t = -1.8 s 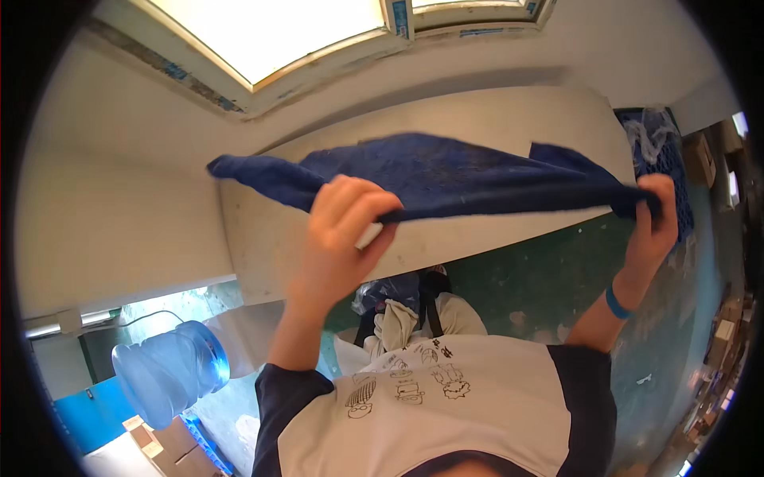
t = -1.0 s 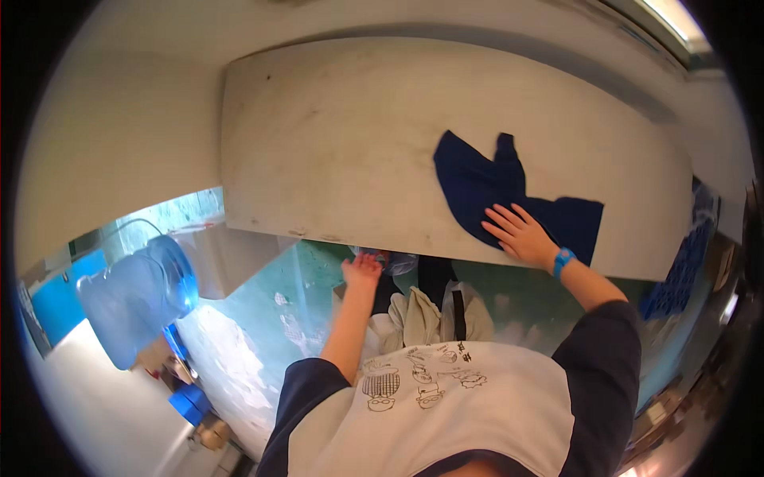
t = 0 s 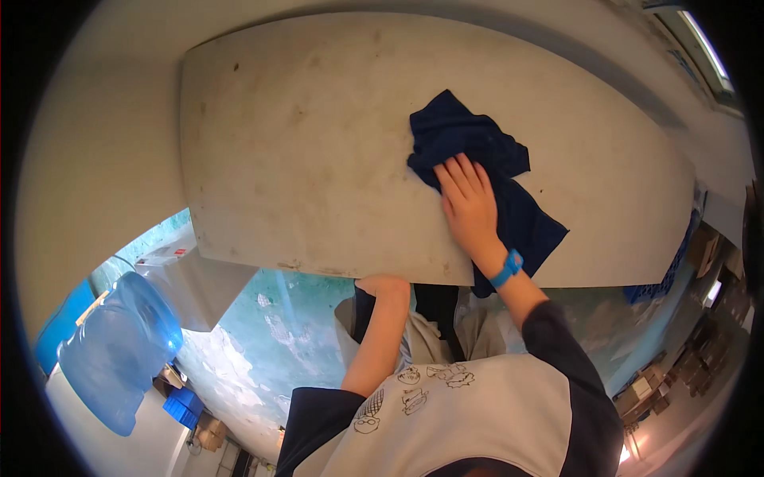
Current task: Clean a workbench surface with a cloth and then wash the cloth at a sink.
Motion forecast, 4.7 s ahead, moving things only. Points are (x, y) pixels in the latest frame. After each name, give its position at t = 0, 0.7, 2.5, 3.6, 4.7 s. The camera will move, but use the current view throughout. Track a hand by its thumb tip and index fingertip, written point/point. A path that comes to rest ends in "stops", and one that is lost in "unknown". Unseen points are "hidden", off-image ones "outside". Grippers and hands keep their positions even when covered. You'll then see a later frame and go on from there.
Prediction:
dark blue cloth: (492, 179) (474, 180) (603, 238) (525, 149) (523, 158)
left hand: (358, 258)/(367, 247) (433, 248)/(429, 252) (436, 242)/(431, 247) (432, 251)/(429, 254) (429, 248)/(427, 253)
right hand: (455, 203)/(443, 174) (478, 237)/(465, 210) (642, 242)/(640, 227) (479, 156)/(474, 132) (484, 114)/(491, 108)

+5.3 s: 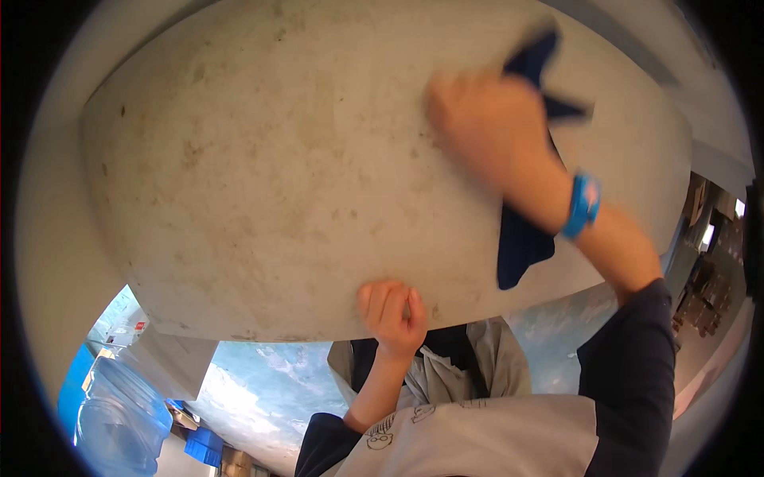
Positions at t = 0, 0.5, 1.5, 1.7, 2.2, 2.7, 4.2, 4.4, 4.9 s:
dark blue cloth: (531, 143) (527, 139) (515, 164) (519, 178) (522, 128) (500, 178) (444, 146) (453, 158) (404, 64)
left hand: (410, 291)/(408, 296) (409, 291)/(406, 292) (405, 283)/(404, 289) (405, 281)/(402, 288) (411, 284)/(409, 291) (412, 282)/(409, 291) (420, 299)/(412, 303) (426, 301)/(416, 308) (439, 295)/(422, 306)
right hand: (448, 107)/(460, 106) (463, 105)/(472, 105) (449, 124)/(468, 138) (427, 173)/(435, 175) (437, 66)/(448, 70) (420, 212)/(423, 209) (330, 149)/(342, 147) (326, 137)/(336, 130) (275, 58)/(279, 42)

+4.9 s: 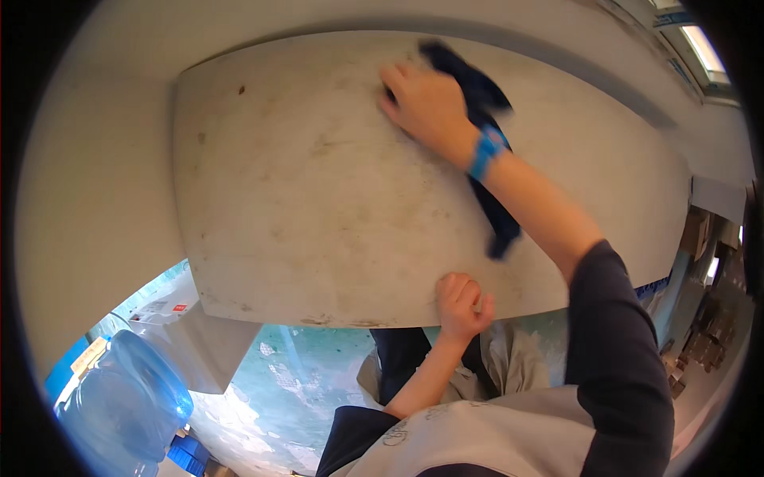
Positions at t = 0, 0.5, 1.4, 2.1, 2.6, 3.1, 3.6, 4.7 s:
dark blue cloth: (477, 119) (455, 94) (473, 148) (475, 131) (464, 130) (445, 131) (467, 245) (384, 71)
left hand: (488, 289)/(473, 299) (488, 291)/(475, 301) (480, 294)/(471, 303) (481, 293)/(472, 300) (477, 294)/(470, 298) (474, 291)/(467, 298) (469, 291)/(469, 299) (478, 289)/(476, 295)
right hand: (386, 96)/(393, 85) (372, 39)/(384, 32) (390, 88)/(396, 81) (411, 118)/(421, 112) (409, 109)/(419, 99) (405, 127)/(409, 95) (448, 257)/(452, 233) (347, 42)/(365, 24)

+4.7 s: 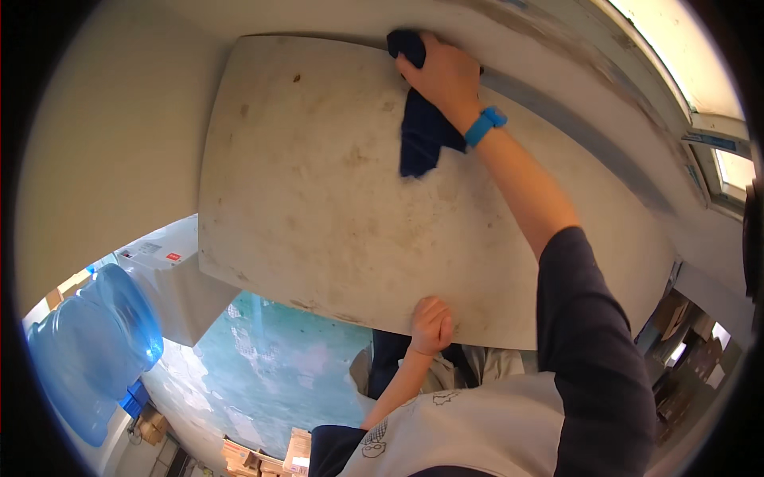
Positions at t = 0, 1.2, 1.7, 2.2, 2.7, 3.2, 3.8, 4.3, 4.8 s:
dark blue cloth: (424, 101) (420, 202) (417, 249) (419, 253) (511, 191) (498, 193) (489, 196) (477, 202) (489, 193)
left hand: (451, 315)/(448, 319) (440, 318)/(437, 323) (436, 320)/(433, 327) (435, 318)/(432, 325) (440, 319)/(436, 328) (441, 323)/(436, 331) stops
right hand: (399, 64)/(420, 50) (395, 202)/(398, 171) (407, 260)/(414, 231) (406, 256)/(409, 231) (512, 153)/(522, 130) (463, 170)/(466, 154) (463, 156)/(467, 138) (437, 219)/(436, 204) (472, 169)/(473, 149)

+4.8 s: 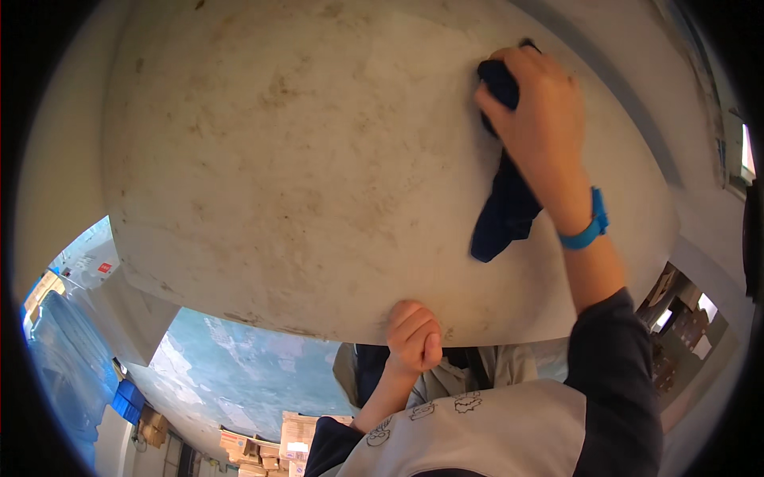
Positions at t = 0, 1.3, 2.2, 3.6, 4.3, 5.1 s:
dark blue cloth: (511, 143) (489, 166) (454, 201) (456, 167) (474, 91) (442, 206)
left hand: (440, 331)/(432, 335) (437, 329)/(429, 336) (439, 329)/(431, 334) (445, 322)/(440, 323) stops
right hand: (484, 108)/(487, 76) (463, 135)/(459, 107) (391, 240)/(375, 229) (390, 202)/(382, 181) (386, 41)/(403, 9) (397, 253)/(380, 243)

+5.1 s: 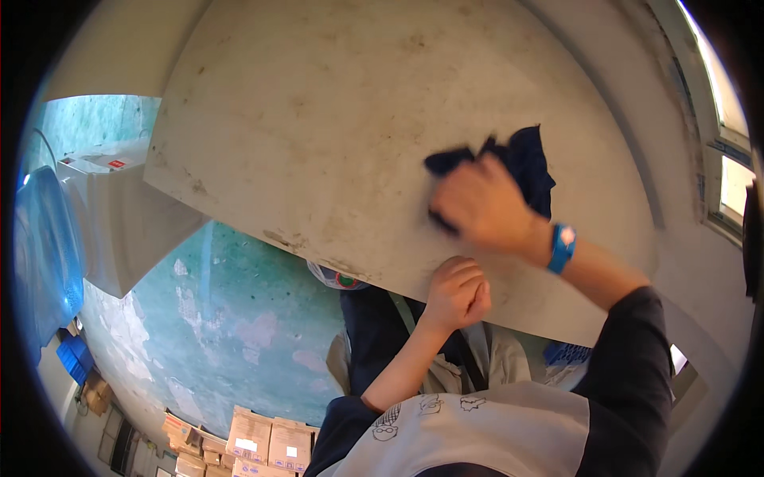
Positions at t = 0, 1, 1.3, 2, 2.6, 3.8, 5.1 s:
dark blue cloth: (501, 173) (500, 262) (428, 245) (420, 235) (425, 256) (433, 253) (408, 232)
left hand: (480, 284)/(474, 287) (347, 315)/(366, 305) (402, 291)/(395, 272) (429, 282)/(446, 263) (423, 294)/(438, 275) (438, 286)/(445, 270) unknown
right hand: (451, 211)/(444, 195) (462, 301)/(455, 287) (373, 270)/(360, 257) (366, 249)/(352, 233) (381, 279)/(366, 265) (393, 281)/(381, 271) (386, 248)/(376, 234)

